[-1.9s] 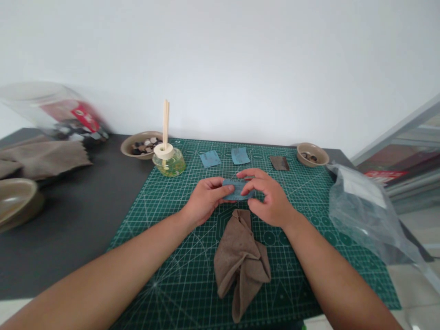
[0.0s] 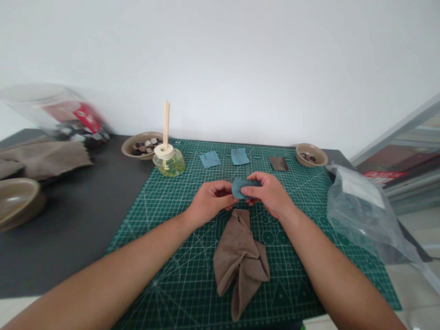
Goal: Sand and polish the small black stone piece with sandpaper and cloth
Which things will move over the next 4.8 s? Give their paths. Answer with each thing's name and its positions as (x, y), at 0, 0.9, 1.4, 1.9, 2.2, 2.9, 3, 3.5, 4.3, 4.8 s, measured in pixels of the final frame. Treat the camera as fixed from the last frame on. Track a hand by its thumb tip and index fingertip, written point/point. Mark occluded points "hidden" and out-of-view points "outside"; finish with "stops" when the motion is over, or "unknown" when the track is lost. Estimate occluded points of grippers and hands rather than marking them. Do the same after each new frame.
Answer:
blue sandpaper piece: (243, 188) (246, 185) (246, 186) (245, 187) (245, 188) (241, 193) (241, 193) (263, 160) (257, 164) (259, 161)
left hand: (243, 200)/(240, 196) (241, 201)/(240, 194) (241, 203)/(236, 196) (241, 203)/(232, 194) (240, 203)/(232, 194) (240, 202)/(231, 200) (241, 203)/(231, 200) (240, 202)/(236, 196) stops
right hand: (239, 191)/(246, 186) (243, 185)/(249, 182) (243, 185)/(249, 182) (242, 187)/(248, 184) (241, 187)/(248, 185) (237, 194)/(244, 189) (238, 193)/(244, 189) (266, 167)/(268, 157) (256, 172)/(255, 169) (258, 167)/(256, 169)

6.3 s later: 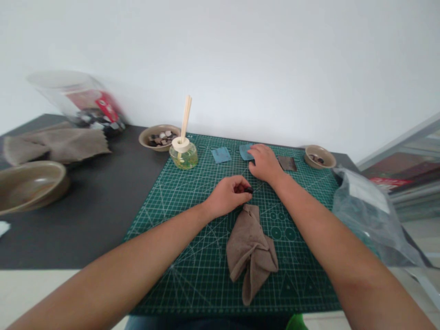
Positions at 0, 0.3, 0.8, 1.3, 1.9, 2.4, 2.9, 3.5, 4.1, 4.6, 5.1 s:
small black stone: (249, 191) (249, 190) (245, 182) (245, 187) (246, 191) stops
blue sandpaper piece: (245, 151) (245, 152) (247, 158) (250, 184) (262, 189) (260, 193) (266, 191) (260, 194) (261, 194) stops
left hand: (252, 198)/(250, 193) (251, 197)/(249, 192) (250, 189)/(246, 183) (251, 193)/(245, 187) (251, 199)/(249, 196) (250, 200)/(251, 198) (253, 196)/(251, 193) (251, 198)/(250, 201) (249, 198)/(251, 199) (248, 197)/(251, 195) (250, 198)/(248, 201)
right hand: (251, 162)/(248, 153) (249, 158)/(244, 155) (261, 166)/(252, 161) (254, 196)/(248, 187) (256, 189)/(256, 185) (251, 193)/(254, 192) (254, 191)/(257, 188) (250, 194)/(253, 192) (251, 196)/(254, 191) (254, 193)/(257, 188) (254, 190)/(256, 187)

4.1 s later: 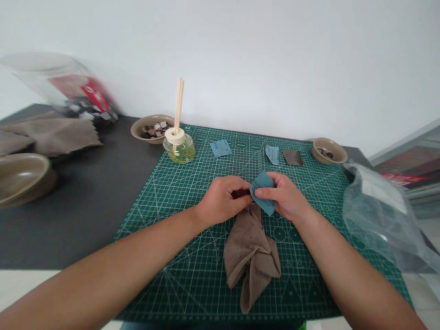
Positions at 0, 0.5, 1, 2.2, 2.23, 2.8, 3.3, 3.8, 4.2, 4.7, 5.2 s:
blue sandpaper piece: (263, 192) (265, 191) (265, 189) (266, 190) (265, 190) (263, 186) (266, 162) (249, 147) stops
blue sandpaper piece: (221, 148) (221, 148) (221, 148) (221, 148) (221, 148) (221, 148) (221, 148) (221, 148) (221, 148) (216, 146) (262, 171)
left hand: (250, 196)/(253, 198) (249, 195)/(253, 193) (252, 195)/(249, 199) (250, 185)/(252, 192) (250, 186)/(253, 192) (251, 193)/(255, 187) (246, 190)/(253, 183) (247, 195)/(257, 189) (248, 196)/(258, 190) (248, 199)/(260, 192) (247, 195)/(256, 192)
right hand: (252, 194)/(256, 189) (256, 191)/(259, 185) (256, 188)/(258, 184) (257, 192)/(264, 192) (257, 192)/(265, 193) (252, 190)/(258, 187) (271, 155)/(273, 169) (256, 145)/(255, 141) (243, 141)/(241, 131) (222, 149)/(217, 143) (259, 173)/(261, 169)

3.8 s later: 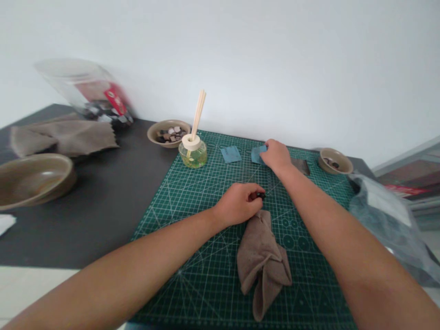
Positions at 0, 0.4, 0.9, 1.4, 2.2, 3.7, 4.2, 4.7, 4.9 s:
blue sandpaper piece: (230, 154) (230, 154) (226, 152) (275, 180) (272, 192) (287, 195) (283, 195) stops
left hand: (257, 201)/(267, 196) (259, 203)/(268, 197) (259, 205)/(270, 198) (257, 201)/(266, 198) (260, 200)/(267, 200) (267, 200)/(269, 191) (268, 204)/(266, 196) (270, 203)/(267, 207) (271, 202)/(266, 206)
right hand: (264, 152)/(263, 148) (253, 148)/(251, 138) (232, 154)/(227, 148) (272, 181)/(274, 177) (263, 191)/(271, 191) (275, 194)/(281, 189) (272, 193)/(277, 189) (269, 196)/(274, 192) (272, 197)/(273, 193)

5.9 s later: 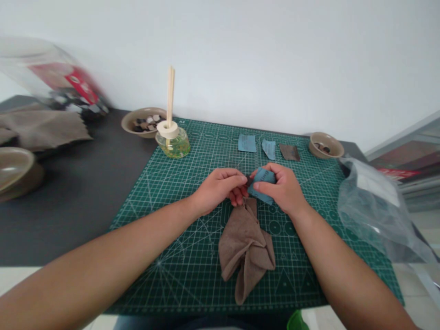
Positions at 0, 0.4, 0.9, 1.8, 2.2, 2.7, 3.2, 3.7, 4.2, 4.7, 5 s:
small black stone: (248, 182) (243, 172) (253, 186) (254, 191) (255, 195) (257, 199) (262, 232) (245, 180) (240, 166) (234, 142) (228, 161)
blue sandpaper piece: (262, 185) (270, 166) (226, 137) (222, 136) stops
glass oil bottle: (173, 140) (173, 140) (173, 140) (173, 140) (172, 140) (227, 144) (268, 177) (263, 181) (251, 172) stops
bunch of wooden sticks: (170, 96) (170, 96) (170, 96) (170, 96) (171, 97) (254, 95) (304, 146) (296, 149) (293, 144) (281, 139) (291, 143)
left hand: (250, 181)/(247, 189) (244, 173)/(242, 181) (253, 189)/(250, 197) (254, 196)/(258, 201) (255, 195)/(263, 185) (254, 202)/(253, 210) (259, 238)/(256, 237) (244, 179)/(243, 190) (241, 166)/(238, 174) (234, 143)/(235, 150) (228, 161)/(224, 165)
right hand: (252, 186)/(254, 180) (268, 163)/(271, 167) (230, 132)/(228, 135) (204, 132)/(197, 113) (172, 154)/(174, 115) (220, 159)/(231, 126) (260, 189)/(277, 154) (259, 192)/(271, 161) (273, 155)/(273, 166) (262, 150)/(261, 161) (269, 151)/(269, 160)

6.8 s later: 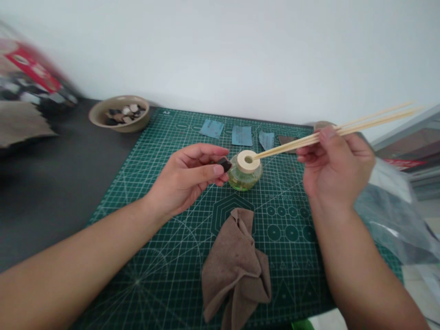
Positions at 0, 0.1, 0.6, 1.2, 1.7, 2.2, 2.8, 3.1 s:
small black stone: (225, 164) (225, 166) (223, 166) (223, 165) (228, 170) (230, 178) (230, 184) (230, 188)
bunch of wooden sticks: (332, 133) (327, 134) (310, 139) (306, 140) (283, 153) (280, 155) (277, 157) (274, 161)
left hand: (227, 173)/(228, 155) (226, 175)/(229, 154) (221, 165)/(226, 158) (221, 167)/(223, 157) (224, 176)/(225, 158) (228, 186)/(229, 168) (227, 189)/(230, 174) (227, 190)/(230, 174)
right hand: (322, 128)/(319, 141) (319, 128)/(316, 141) (311, 132)/(313, 138) (311, 134)/(312, 136) (295, 144)/(294, 145) (289, 144)/(289, 147) (287, 147)/(285, 148) (286, 150)/(284, 151)

